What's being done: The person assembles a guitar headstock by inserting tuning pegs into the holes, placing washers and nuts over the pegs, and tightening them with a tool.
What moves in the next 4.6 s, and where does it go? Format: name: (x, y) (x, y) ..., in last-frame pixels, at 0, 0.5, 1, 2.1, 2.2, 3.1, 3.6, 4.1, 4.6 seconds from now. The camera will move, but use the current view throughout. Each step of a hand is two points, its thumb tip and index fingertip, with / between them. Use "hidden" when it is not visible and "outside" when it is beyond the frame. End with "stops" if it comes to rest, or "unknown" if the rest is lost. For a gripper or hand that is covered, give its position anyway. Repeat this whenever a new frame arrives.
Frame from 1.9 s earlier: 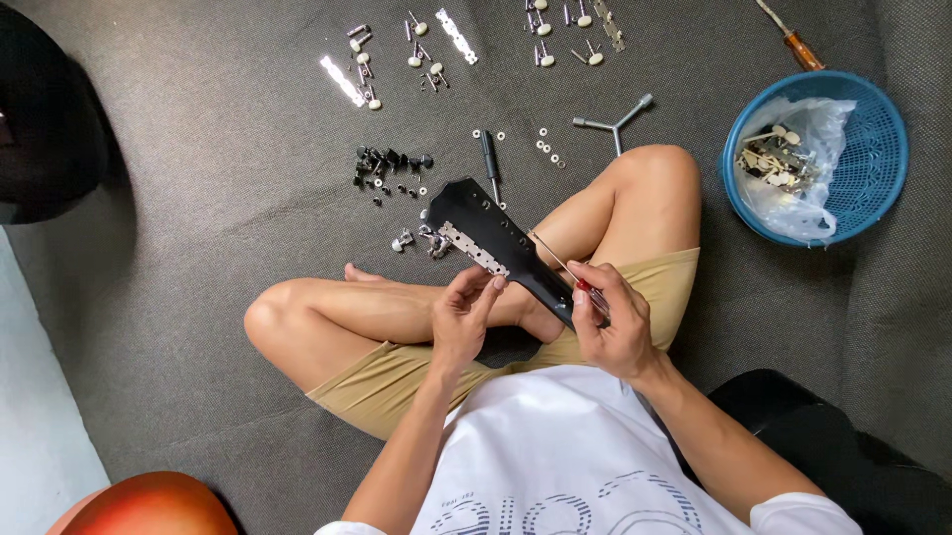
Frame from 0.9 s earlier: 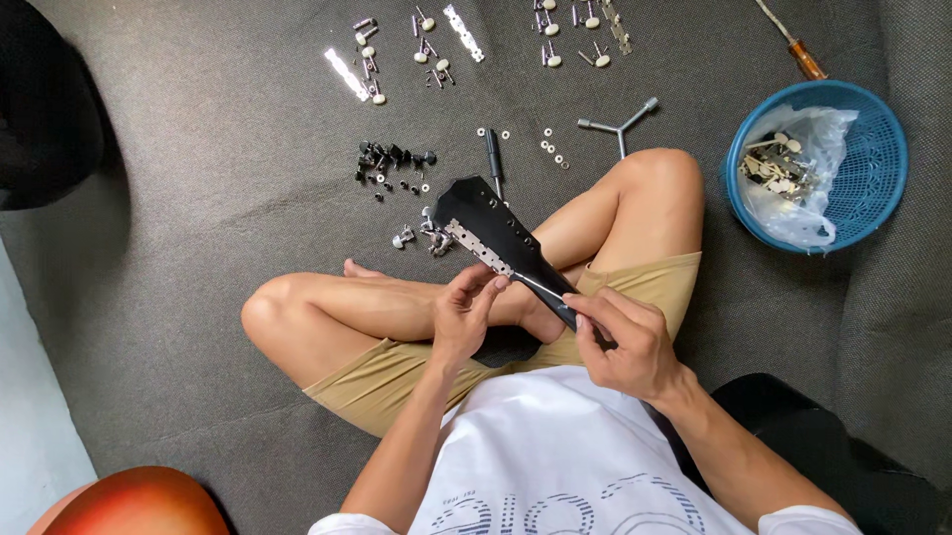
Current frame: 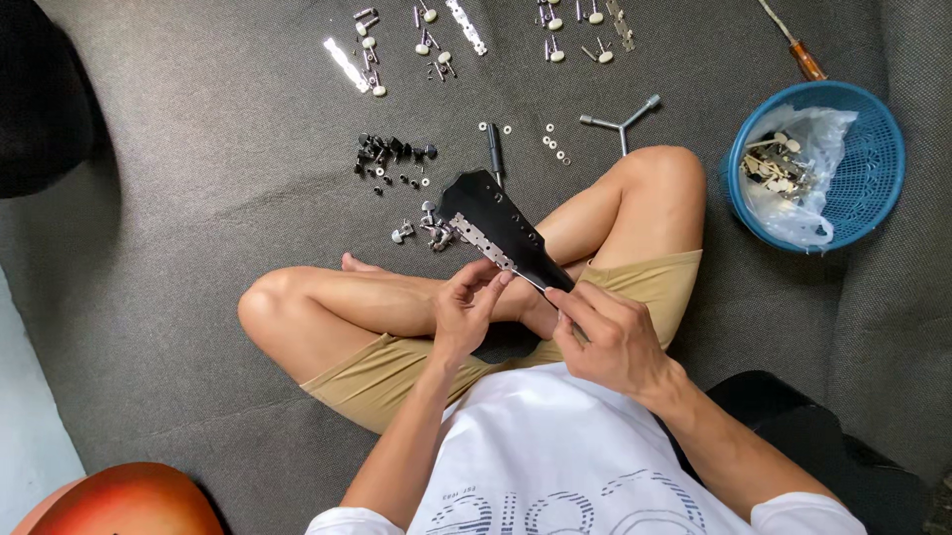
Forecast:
red-handled screwdriver: (549, 296) (534, 297) (538, 300) (639, 243) hidden hidden hidden hidden hidden
left hand: (507, 276)/(503, 263) (507, 276)/(501, 263) (507, 276)/(501, 263) (511, 279)/(504, 267) (511, 280)/(503, 266) (456, 236)/(458, 223) (464, 229)/(464, 225) stops
right hand: (564, 310)/(548, 300) (544, 313)/(548, 316) (546, 308)/(552, 304) (610, 148)/(617, 196) (598, 84)/(600, 137) (475, 159)/(476, 157) (483, 213)/(490, 210) (527, 165)/(515, 171) (526, 160)/(512, 164)

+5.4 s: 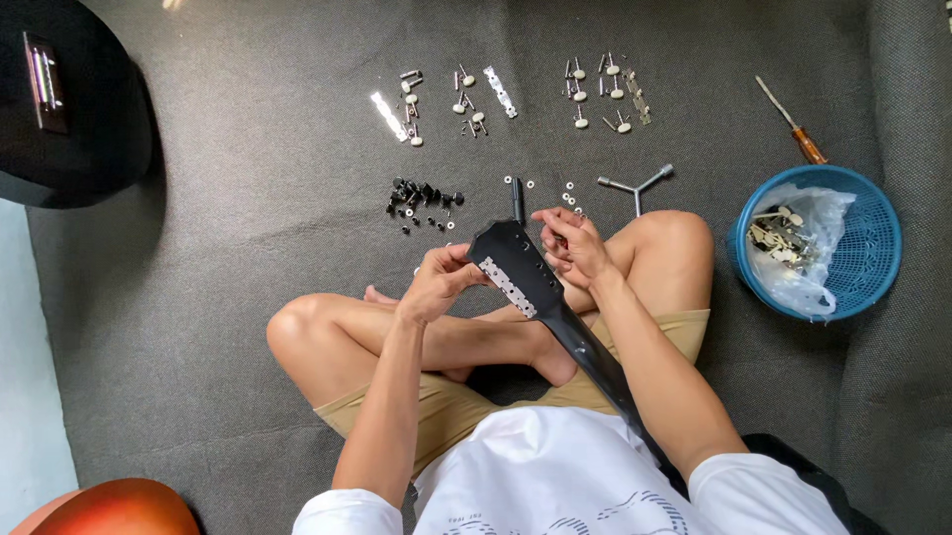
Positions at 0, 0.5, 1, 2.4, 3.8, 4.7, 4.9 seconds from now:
red-handled screwdriver: hidden hidden hidden (616, 220) (554, 336) (569, 318) (572, 320)
black guitar: (524, 273) (523, 274) (527, 272) (528, 273) (528, 270) (549, 250) (552, 250)
metal tuner mounting plate: (507, 287) (507, 288) (510, 287) (507, 285) (511, 285) (531, 262) (535, 263)
left hand: (489, 268)/(492, 262) (485, 276)/(493, 265) (491, 260)/(493, 253) (538, 322)/(532, 306) (530, 317)/(529, 311) (546, 296)/(542, 292) (551, 293)/(545, 290)
right hand: (547, 212)/(534, 213) (544, 212)/(533, 213) (527, 224)/(520, 220) (630, 193)/(612, 198) (563, 352)/(559, 342) (587, 340)/(594, 338) (588, 343)/(593, 339)

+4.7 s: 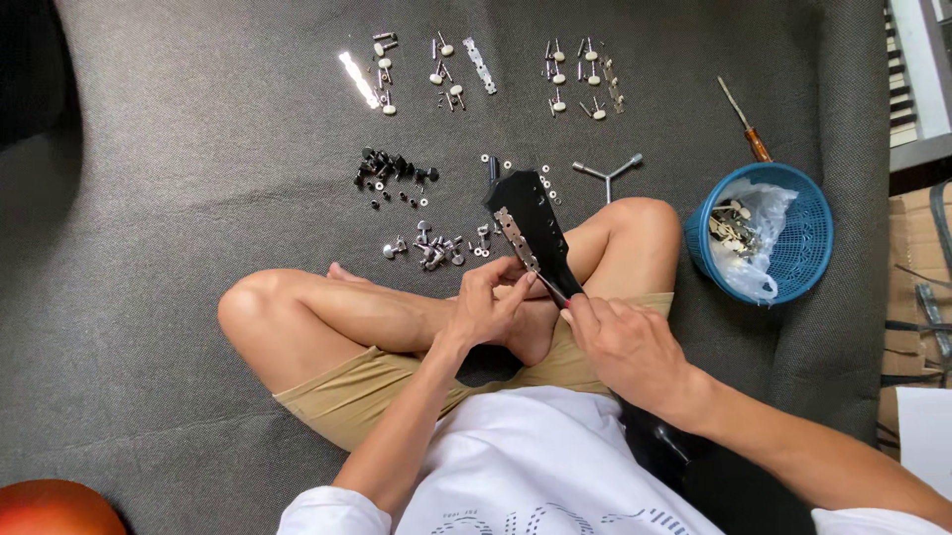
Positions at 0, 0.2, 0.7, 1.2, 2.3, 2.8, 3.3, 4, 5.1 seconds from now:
red-handled screwdriver: (561, 296) (565, 298) (558, 293) (558, 293) (557, 296) (562, 295) (550, 287) (544, 282) (556, 296)
right hand: (579, 318)/(585, 316) (581, 320)/(585, 316) (586, 319)/(568, 300) (583, 316)/(574, 302) (572, 310)/(566, 306) (572, 311)/(564, 309) (576, 310)/(566, 310) (541, 312)/(552, 312) (577, 290)/(579, 330)

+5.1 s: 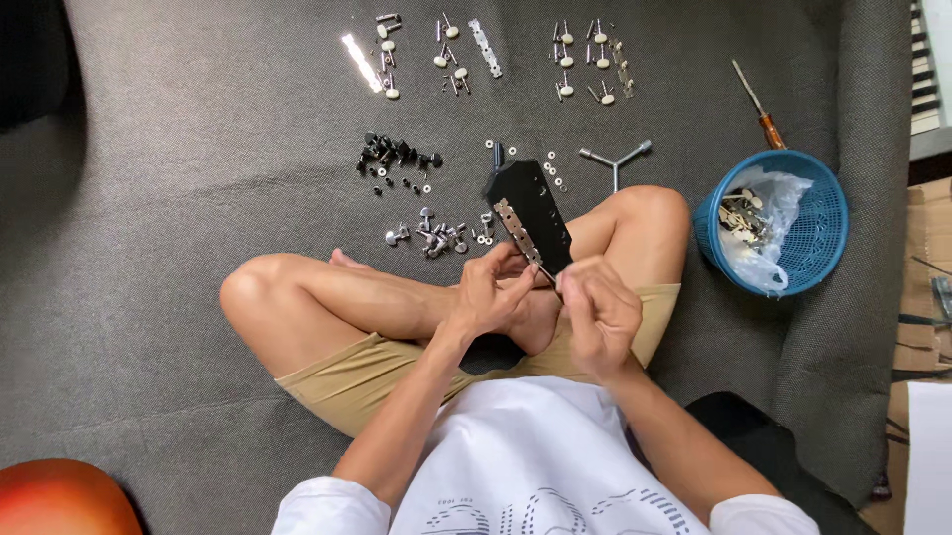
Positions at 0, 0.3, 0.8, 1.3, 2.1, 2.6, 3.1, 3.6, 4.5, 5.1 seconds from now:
red-handled screwdriver: (555, 284) (557, 278) (555, 282) (545, 276) (549, 286) (555, 289) (560, 293) (554, 289) (554, 294) (564, 262)
left hand: (534, 266)/(530, 257) (536, 268)/(531, 254) (531, 271)/(531, 256) (533, 270)/(531, 257) (530, 272)/(530, 254) (531, 271)/(529, 256) (530, 272)/(528, 256) (532, 274)/(527, 257) (531, 272)/(531, 251) (526, 257)/(517, 235)
right hand: (576, 278)/(578, 319) (580, 300)/(585, 300) (564, 298)/(567, 298) (568, 294)/(568, 295) (570, 308)/(559, 303) (573, 313)/(576, 311) (575, 308)/(586, 313) (568, 307)/(580, 313) (557, 307)/(573, 316) (564, 266)/(570, 265)

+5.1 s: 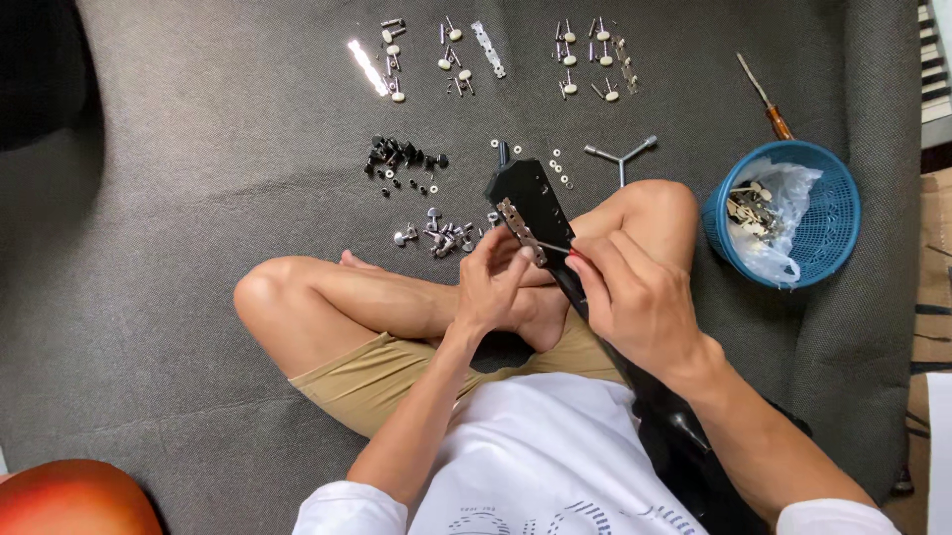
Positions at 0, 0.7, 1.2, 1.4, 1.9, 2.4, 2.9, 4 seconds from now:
red-handled screwdriver: (571, 253) (537, 221) (530, 222) (523, 224) stops
black guitar: (538, 214) (535, 207) (534, 207) stops
left hand: (533, 251)/(524, 231) (496, 210)/(497, 198) (496, 209)/(498, 201) (499, 210)/(499, 201) (497, 210)/(497, 202) (495, 212)/(499, 202) (497, 209)/(497, 202) (492, 215)/(493, 212)
right hand: (571, 257)/(577, 256) (545, 227)/(541, 220) (548, 229)/(539, 225) (546, 226)/(539, 235) (550, 236)/(550, 241) (540, 233)/(548, 244) (551, 230)/(554, 235) (543, 235)/(550, 241)

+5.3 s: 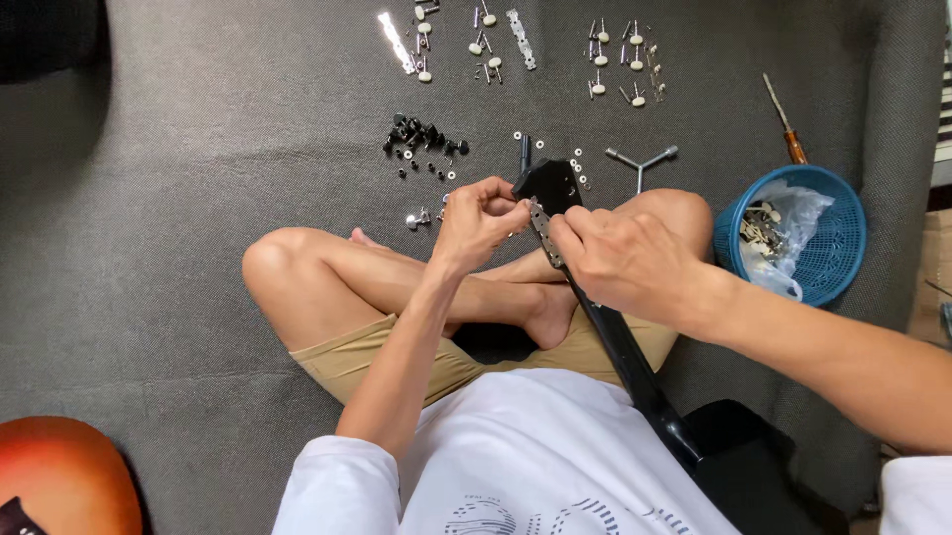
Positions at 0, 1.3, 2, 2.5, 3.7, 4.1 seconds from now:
red-handled screwdriver: (546, 217) (556, 228) (649, 177) hidden (638, 303) (630, 329)
black guitar: (556, 198) (557, 202) (570, 218) (574, 207) stops
left hand: (520, 208)/(519, 203) (526, 212)/(523, 207) (532, 207)/(527, 203) (505, 247)/(506, 242) (556, 270)/(568, 263) (562, 298)/(570, 295)
right hand: (586, 241)/(575, 236) (570, 242)/(575, 252) (654, 186)/(661, 175) (600, 63)/(597, 55) (601, 260)/(594, 249) (589, 295)/(582, 282)

